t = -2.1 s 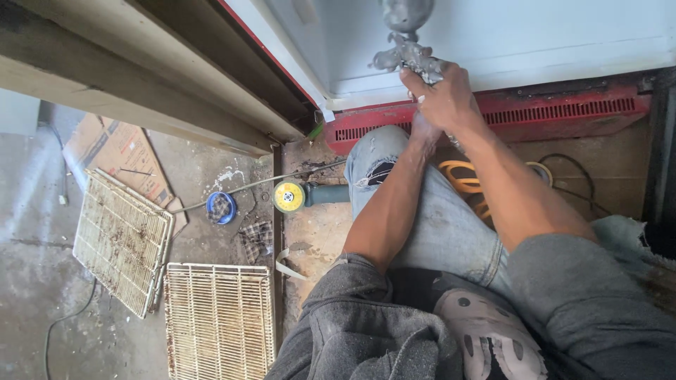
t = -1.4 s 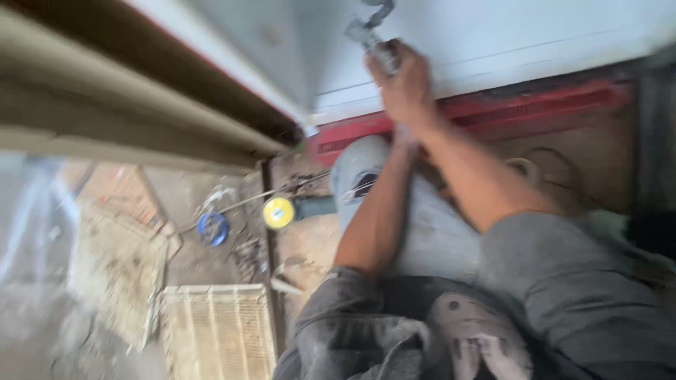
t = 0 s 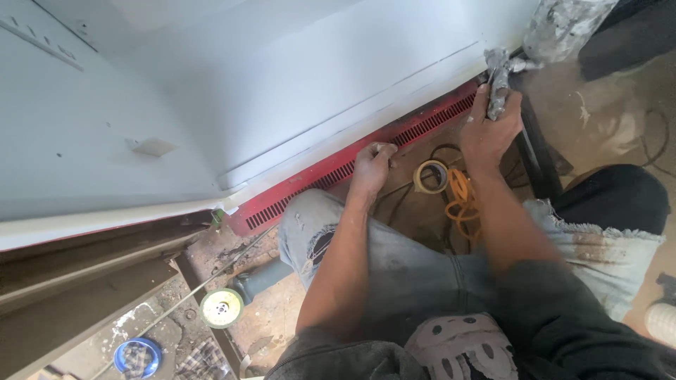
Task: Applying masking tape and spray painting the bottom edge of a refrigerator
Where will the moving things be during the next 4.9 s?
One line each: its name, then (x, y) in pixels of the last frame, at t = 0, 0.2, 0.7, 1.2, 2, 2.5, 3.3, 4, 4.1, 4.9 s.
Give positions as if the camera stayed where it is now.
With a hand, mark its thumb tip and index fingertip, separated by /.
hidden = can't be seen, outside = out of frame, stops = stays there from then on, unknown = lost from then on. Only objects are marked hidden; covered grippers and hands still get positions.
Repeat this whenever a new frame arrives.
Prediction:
paint-covered spray gun with cup: (502, 69) (492, 53) (550, 99) outside (530, 95) (539, 72) (651, 112) (557, 101) (553, 98) (531, 78)
orange coiled air hose: (462, 203) (456, 185) (472, 213) (508, 227) (492, 224) (503, 201) (490, 206) (465, 203) (462, 201) (464, 188)
left hand: (392, 145)/(395, 155) (386, 147)/(391, 152) (387, 144)/(386, 161) (391, 144)/(394, 154) (394, 152)/(394, 156) (396, 149)/(393, 161) (399, 141)/(400, 152) (404, 147)/(407, 159) stops
right hand: (481, 86)/(487, 95) (477, 73)/(481, 83) (531, 130)/(535, 128) (653, 187)/(644, 165) (516, 114)/(519, 121) (521, 92)/(527, 102) (616, 139)/(627, 154) (536, 127)/(556, 128) (531, 122)/(542, 124) (512, 100)/(520, 95)

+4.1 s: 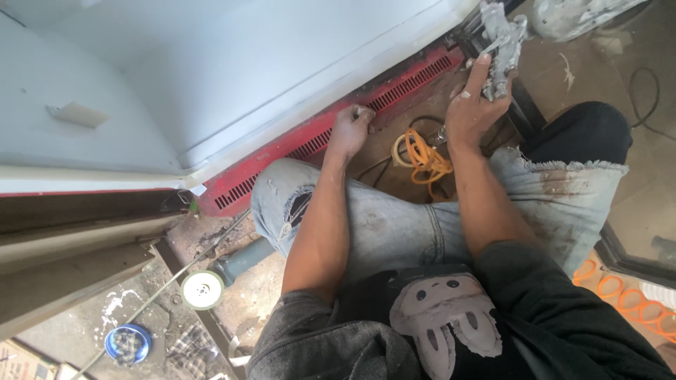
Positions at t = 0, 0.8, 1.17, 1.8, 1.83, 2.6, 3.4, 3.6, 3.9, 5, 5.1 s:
paint-covered spray gun with cup: (506, 40) (482, 21) (499, 9) (527, 64) (523, 64) (515, 4) (613, 3) outside outside (633, 47) (623, 40)
orange coiled air hose: (426, 159) (425, 146) (433, 136) (447, 176) (447, 174) (449, 147) (463, 148) (493, 134) (487, 148) (498, 151) (495, 153)
left hand: (368, 110)/(372, 121) (370, 110)/(372, 120) (374, 110)/(375, 119) (370, 113)/(371, 123) (370, 114)/(370, 123) (375, 109)/(377, 118) (376, 106)/(377, 115) (379, 103)/(379, 114) (383, 108)/(388, 117) stops
right hand: (483, 67)/(501, 73) (462, 45)/(475, 42) (476, 22)/(472, 37) (504, 92)/(487, 100) (500, 94)/(483, 102) (494, 26)/(492, 47) (568, 32)/(571, 43) outside outside (656, 30)/(611, 54) (649, 26)/(596, 52)

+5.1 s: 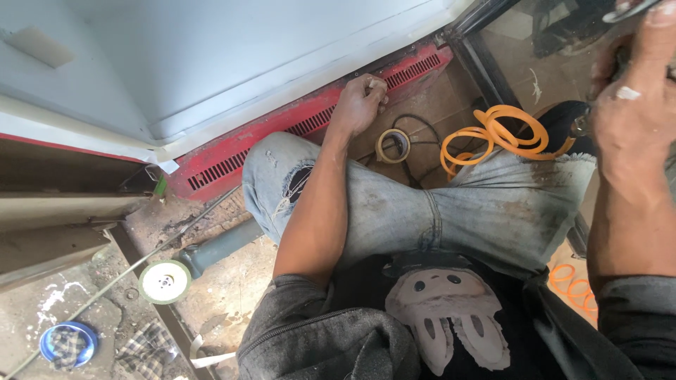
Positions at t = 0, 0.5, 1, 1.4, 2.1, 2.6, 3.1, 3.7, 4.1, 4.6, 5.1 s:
paint-covered spray gun with cup: (632, 26) outside outside (478, 18) (493, 2) outside (497, 8) outside outside (501, 31) (412, 111)
orange coiled air hose: (496, 137) (490, 139) (468, 136) (459, 144) (469, 135) (478, 116) (455, 141) (467, 135) (490, 107) (442, 154) (604, 271)
left hand: (379, 89)/(381, 97) (376, 89)/(383, 95) (383, 87)/(386, 86) (383, 83)/(385, 84) (386, 84)/(388, 85) (381, 84)/(382, 91) (383, 86)/(385, 88) (383, 84)/(386, 88) (381, 84)/(380, 93) (378, 86)/(382, 88) (361, 106)/(363, 115)
right hand: (661, 11)/(602, 39) (587, 7)/(585, 28) (477, 29)/(485, 42) (466, 40)/(477, 57) (480, 28)/(492, 42) (536, 9)/(536, 15) (476, 36)/(481, 49) (475, 24)/(488, 32) outside (486, 60)/(478, 83) (406, 135)/(420, 132)

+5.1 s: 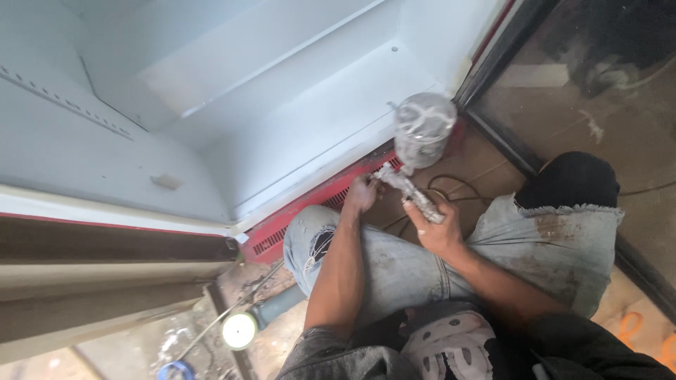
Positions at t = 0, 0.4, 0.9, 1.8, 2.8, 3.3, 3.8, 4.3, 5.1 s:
paint-covered spray gun with cup: (406, 179) (388, 192) (396, 186) (492, 98) (478, 72) (462, 70) (453, 79) (441, 90) (411, 110)
orange coiled air hose: (631, 327) (639, 307) (634, 299) (469, 209) (497, 192) (488, 181) (489, 179) (479, 190) (452, 213)
left hand: (380, 177)/(385, 184) (374, 196)/(375, 194) (378, 193)/(376, 188) (390, 179)/(393, 184) (422, 139)/(428, 128) (429, 137)/(454, 121) (432, 138)/(454, 121) (429, 147)/(447, 129) (369, 171)/(387, 153)
right hand: (401, 200)/(418, 196) (395, 210)/(402, 204) (401, 201)/(408, 199) (475, 117)/(492, 132) (471, 92)/(520, 87) (457, 90)/(479, 86) (449, 97)/(462, 93) (438, 107)/(449, 117) (401, 127)/(412, 123)

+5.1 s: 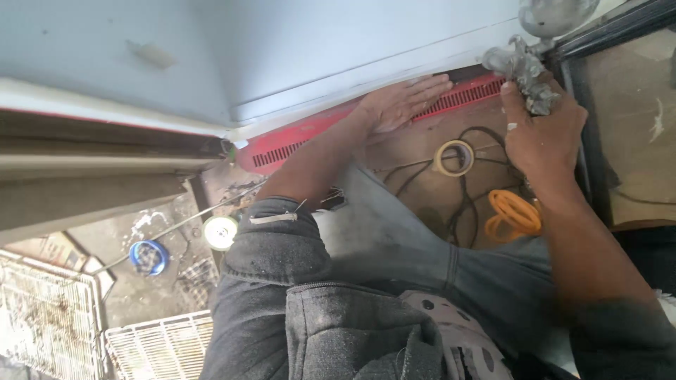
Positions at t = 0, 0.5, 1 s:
paint-covered spray gun with cup: (527, 63) (440, 87) (467, 92)
orange coiled air hose: (513, 215) (458, 231) (458, 248)
left hand: (412, 110)/(443, 94) (380, 141)/(391, 108) (353, 152)/(350, 122)
right hand: (504, 85)/(514, 81) (415, 115)/(433, 130) (449, 120)/(473, 134)

